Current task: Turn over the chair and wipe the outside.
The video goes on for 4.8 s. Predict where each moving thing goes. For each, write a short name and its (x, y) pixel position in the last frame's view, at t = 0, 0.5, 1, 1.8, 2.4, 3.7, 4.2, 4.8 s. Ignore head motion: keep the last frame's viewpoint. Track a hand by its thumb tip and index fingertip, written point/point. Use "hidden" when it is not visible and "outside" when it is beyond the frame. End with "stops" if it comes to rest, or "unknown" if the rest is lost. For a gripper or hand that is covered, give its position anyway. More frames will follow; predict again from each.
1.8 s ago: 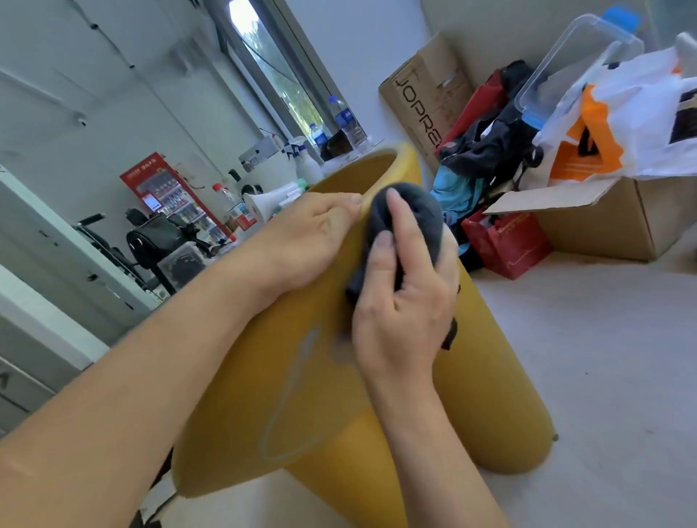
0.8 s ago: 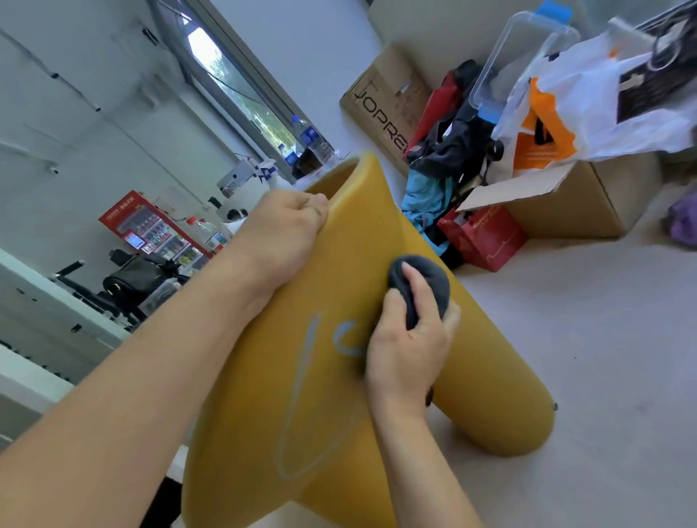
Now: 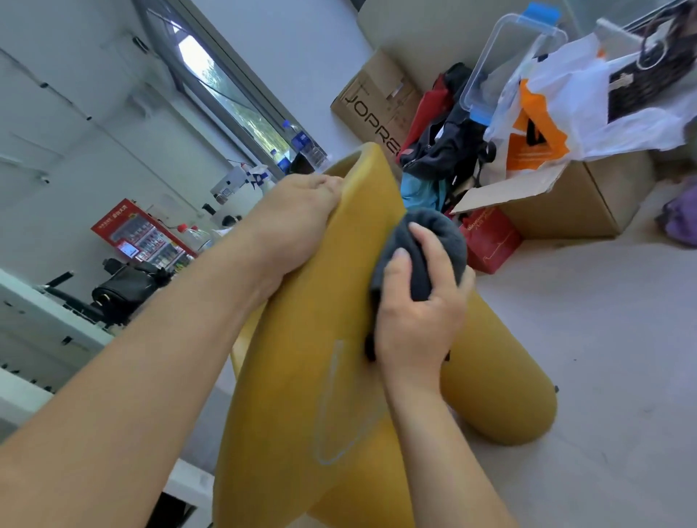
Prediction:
yellow plastic chair: (348, 348) (344, 364) (360, 379) (391, 310) (391, 314) (367, 312) (388, 298) (383, 307)
dark gray rag: (419, 261) (397, 252) (419, 367) (434, 356) (434, 354) (467, 264) (479, 273) (488, 267)
left hand: (346, 183)/(367, 205) (352, 204)/(376, 222) (337, 266)/(340, 263) (365, 164)/(378, 144) (374, 163)/(377, 141) (392, 291)/(399, 293) (412, 307)/(398, 287) (448, 254)/(437, 179)
right hand: (404, 251)/(415, 224) (365, 242)/(383, 206) (429, 330)/(425, 311) (442, 317)/(456, 313) (450, 319)/(452, 304) (460, 255)/(471, 228) (476, 258)/(475, 236) (492, 243)/(488, 221)

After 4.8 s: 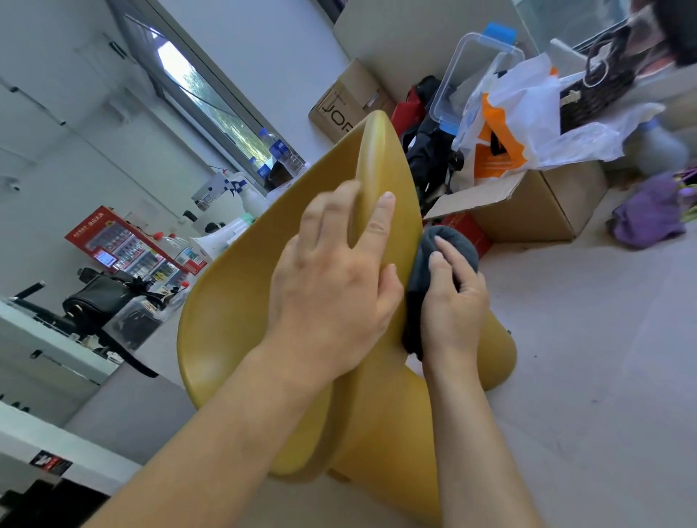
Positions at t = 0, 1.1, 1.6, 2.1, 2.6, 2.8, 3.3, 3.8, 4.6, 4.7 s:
yellow plastic chair: (332, 310) (342, 302) (341, 305) (338, 296) (330, 304) (328, 306) (331, 307) (324, 302) (319, 308) (317, 305)
dark gray rag: (433, 272) (418, 372) (408, 375) (419, 349) (433, 280) (397, 371) (407, 383) (464, 251) (422, 287) (436, 277)
left hand: (389, 261)/(379, 194) (403, 193)/(395, 145) (386, 195)/(385, 157) (408, 266)/(376, 201) (389, 309)/(365, 238) (392, 297)/(362, 231) (381, 348)/(376, 301) (389, 421)/(372, 392) (399, 387)/(395, 355) (395, 382)/(396, 400)
right hand: (436, 251)/(433, 230) (427, 364)/(449, 350) (427, 355)/(440, 337) (434, 326)/(445, 306) (438, 268)/(446, 250) (418, 349)/(422, 328) (413, 365)/(417, 346) (399, 245)/(457, 208) (380, 278)/(384, 238) (402, 267)/(417, 227)

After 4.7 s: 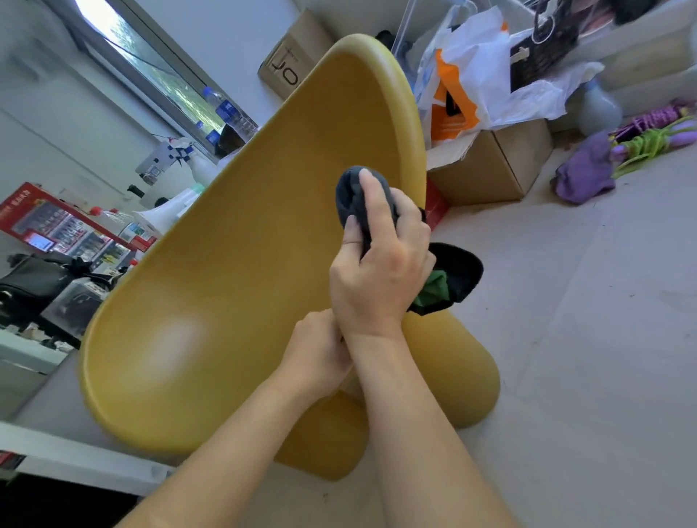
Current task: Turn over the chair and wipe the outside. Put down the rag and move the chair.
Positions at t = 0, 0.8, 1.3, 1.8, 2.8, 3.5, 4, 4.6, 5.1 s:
yellow plastic chair: (278, 272) (289, 267) (287, 283) (278, 295) (302, 275) stops
dark gray rag: (387, 229) (411, 311) (454, 205) (406, 333) (331, 498) (278, 522) (293, 468) outside outside
left hand: (353, 336)/(354, 352) (325, 385)/(332, 356) (369, 383)/(356, 344) (338, 361)/(361, 339) (240, 438)/(260, 426) (196, 488)/(199, 506) (179, 475)/(197, 452) outside outside
right hand: (353, 220)/(367, 178) (398, 291)/(430, 265) (423, 201)/(474, 164) (402, 310)/(433, 294) (281, 493)/(277, 476) (218, 526)/(212, 514) (167, 449)/(185, 444) outside unknown

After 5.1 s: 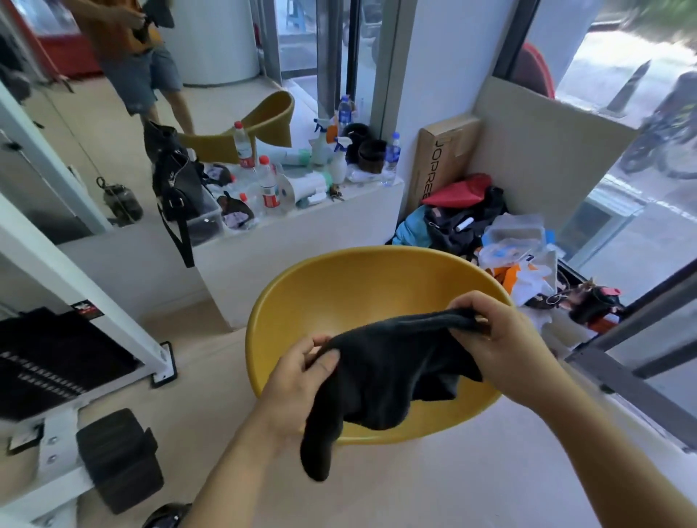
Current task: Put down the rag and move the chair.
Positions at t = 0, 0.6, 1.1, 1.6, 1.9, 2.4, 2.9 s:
yellow plastic chair: (376, 327) (376, 327) (376, 327) (376, 327) (376, 327) (385, 347) (338, 320)
dark gray rag: (383, 370) (363, 279) (293, 246) (239, 206) stops
left hand: (338, 351)/(345, 345) (359, 243)/(350, 204) (286, 210)/(285, 217) (235, 186)/(231, 175) (255, 214)/(254, 205) (302, 268)/(302, 263) (257, 269)/(253, 266)
right hand: (448, 326)/(441, 319) (370, 253)/(372, 238) (291, 236)/(280, 210) (282, 242)/(274, 226) (302, 254)/(301, 242) (364, 255)/(373, 243) (308, 242)/(310, 227)

